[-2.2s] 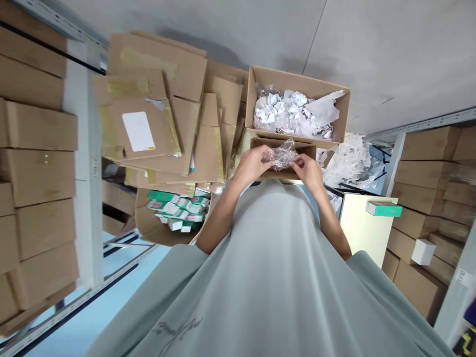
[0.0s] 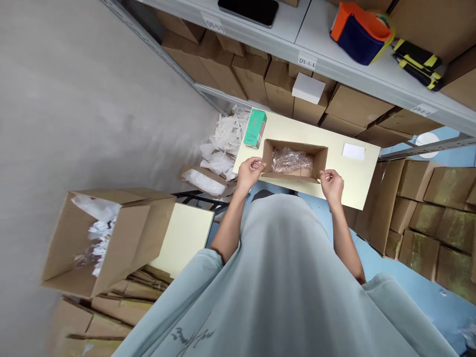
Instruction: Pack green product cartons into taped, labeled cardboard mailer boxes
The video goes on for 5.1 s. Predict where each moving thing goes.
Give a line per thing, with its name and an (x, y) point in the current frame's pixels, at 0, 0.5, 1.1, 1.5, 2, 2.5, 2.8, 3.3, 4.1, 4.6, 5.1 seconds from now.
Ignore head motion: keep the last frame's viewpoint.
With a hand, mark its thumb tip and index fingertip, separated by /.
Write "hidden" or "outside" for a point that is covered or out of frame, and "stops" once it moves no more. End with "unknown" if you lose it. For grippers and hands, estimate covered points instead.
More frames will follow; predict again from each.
small cardboard mailer box: (294, 162) (295, 152) (293, 150) (293, 150) (293, 150) (296, 149) (298, 151) (275, 176) (136, 272) (125, 276) (135, 268)
green product carton: (255, 128) (255, 128) (252, 120) (289, 137) (295, 152) (294, 152) (295, 152) (274, 176) (141, 271) (123, 278) (124, 275)
crumpled clear bubble wrap: (291, 161) (291, 158) (291, 158) (291, 158) (291, 158) (291, 158) (293, 164) (276, 186) (161, 268) hidden hidden
left hand: (265, 164)/(263, 162) (263, 144)/(258, 142) (257, 136)/(249, 128) (266, 146)/(276, 123) (276, 155)/(289, 143) (271, 147)/(271, 133) (265, 153)/(264, 152) (244, 184)/(245, 184) (128, 304)/(132, 301) (93, 298)/(69, 304) (90, 291)/(88, 286)
right hand: (321, 171)/(322, 176) (321, 161)/(324, 169) (319, 160)/(320, 167) (314, 154)/(328, 134) (312, 161)/(310, 150) (319, 161)/(320, 159) (321, 167)/(322, 170) (303, 184)/(304, 187) (155, 248)/(163, 248) (63, 272)/(82, 260) unknown

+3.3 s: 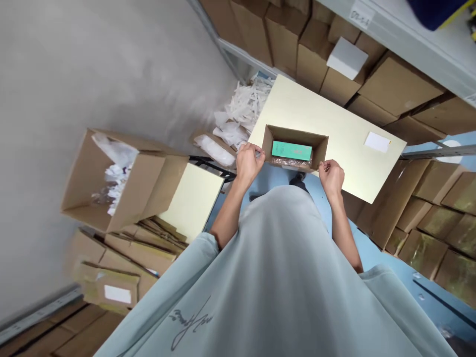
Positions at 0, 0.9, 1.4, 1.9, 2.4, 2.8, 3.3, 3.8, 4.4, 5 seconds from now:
small cardboard mailer box: (295, 150) (147, 217) (136, 218) (146, 213) stops
green product carton: (292, 151) (154, 215) (140, 217) (144, 214) stops
crumpled clear bubble wrap: (290, 163) (168, 220) hidden hidden hidden hidden hidden hidden hidden hidden
clear bubble wrap sheet: hidden hidden hidden hidden (55, 208) (42, 213) outside (121, 222) (135, 214) (111, 227)
left hand: (260, 153)/(261, 153) (136, 245)/(140, 243) (106, 232)/(83, 232) (103, 226)/(101, 221) (102, 226)/(100, 221) (74, 228)/(69, 226) (2, 237)/outside (117, 243)/(110, 229) (126, 227)/(123, 217) (53, 222)/(56, 212)
right hand: (321, 163)/(320, 167) (166, 198)/(174, 199) (80, 201)/(97, 194) unknown

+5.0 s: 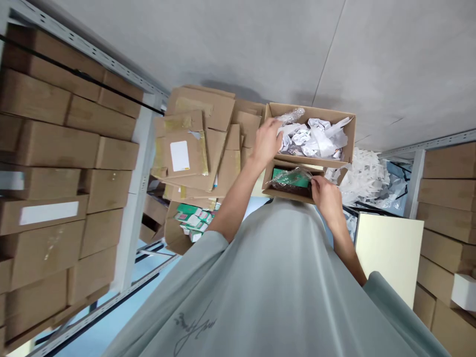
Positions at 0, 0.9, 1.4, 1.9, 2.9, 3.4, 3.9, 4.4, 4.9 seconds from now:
small cardboard mailer box: (292, 181) (292, 181) (292, 181) (292, 181) (300, 198) (350, 266) (404, 316) (411, 315) (416, 315)
green product carton: (291, 178) (291, 178) (291, 178) (291, 178) (297, 195) (342, 250) (387, 293) (400, 298) hidden
clear bubble wrap sheet: (290, 178) (295, 184) (295, 184) (296, 185) (297, 200) (338, 257) (384, 297) (394, 298) hidden
small clear bubble wrap strip: (290, 116) (299, 171) (295, 175) (294, 178) (302, 195) (348, 255) (393, 297) (403, 298) hidden
left hand: (281, 134)/(286, 129) (290, 169)/(298, 161) (283, 180)/(290, 182) (289, 186)/(288, 185) (275, 192)/(275, 194) (329, 240)/(331, 233) (385, 277)/(381, 272) (385, 293)/(390, 281) (392, 281)/(398, 275)
right hand: (314, 182)/(310, 180) (307, 181)/(303, 170) (308, 180)/(304, 181) (305, 190)/(302, 186) unknown

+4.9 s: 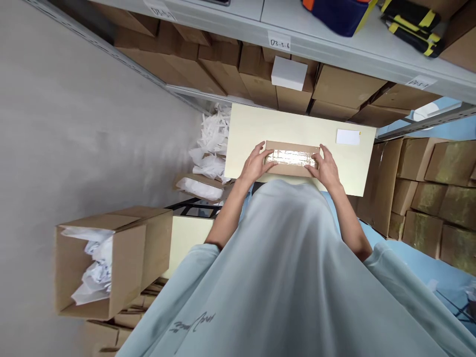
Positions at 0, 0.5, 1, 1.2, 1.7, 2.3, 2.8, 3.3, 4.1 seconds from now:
small cardboard mailer box: (292, 159) (292, 151) (291, 148) (287, 149) (268, 160) stops
orange and blue tape dispenser: (338, 13) (338, 13) (338, 13) (338, 13) outside (298, 122) (286, 148) (306, 152) (315, 153)
left hand: (276, 161)/(274, 150) (272, 150)/(273, 144) (270, 146)/(273, 141) (271, 133)/(276, 131) (313, 18)/(334, 5) (286, 153)/(286, 147) (258, 156)/(251, 132) (271, 181)/(277, 168) (272, 185)/(276, 175)
right hand: (307, 163)/(311, 157) (311, 154)/(313, 153) (311, 149)/(310, 150) (313, 133)/(312, 136) (330, 16)/outside (291, 145)/(289, 132) (280, 169)/(286, 156) (302, 173)/(303, 163) (310, 176)/(310, 166)

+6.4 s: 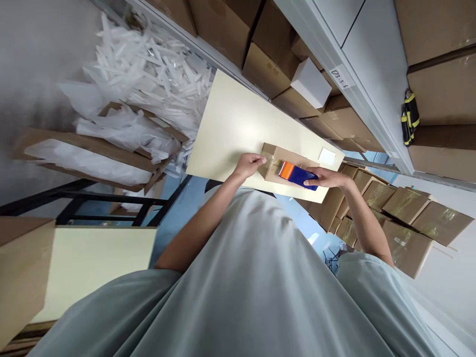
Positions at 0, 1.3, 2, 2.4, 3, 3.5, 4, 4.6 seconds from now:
small cardboard mailer box: (286, 167) (286, 167) (298, 173) (307, 178) (307, 178) (301, 174) (293, 171) (289, 154)
orange and blue tape dispenser: (299, 176) (334, 184) (314, 179) (343, 160) (382, 78) (382, 89) stops
right hand: (302, 186)/(301, 182) (338, 193)/(337, 191) (317, 187)/(315, 186) (348, 172)/(346, 166) (385, 101)/(387, 87) (319, 176)/(323, 165) (310, 173)/(307, 170) (305, 172)/(305, 169)

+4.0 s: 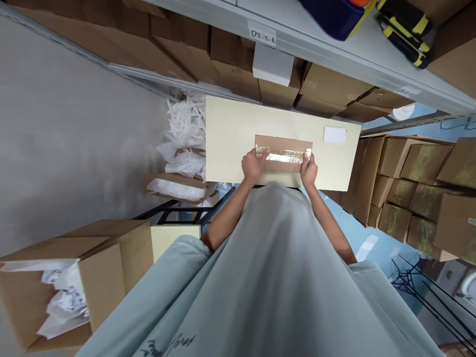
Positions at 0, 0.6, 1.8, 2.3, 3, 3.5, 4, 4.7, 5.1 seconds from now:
small cardboard mailer box: (283, 155) (263, 136) (246, 140) stops
orange and blue tape dispenser: (338, 14) (338, 14) outside (289, 145) (291, 177) (297, 183) (304, 178) (298, 156) (299, 159)
left hand: (270, 150)/(262, 154) (236, 148)/(239, 142) (248, 125)/(251, 103) (283, 175)/(281, 166) (279, 188)/(272, 177) (278, 187)/(275, 187) (263, 187)/(262, 188) (258, 159)/(259, 156) unknown
right hand: (305, 152)/(307, 151) (291, 151)/(294, 149) (326, 17)/outside (291, 160)/(288, 150) (290, 192)/(288, 181) (300, 202)/(297, 188) (306, 191)/(312, 185) (295, 165)/(299, 163) (295, 168)/(299, 167)

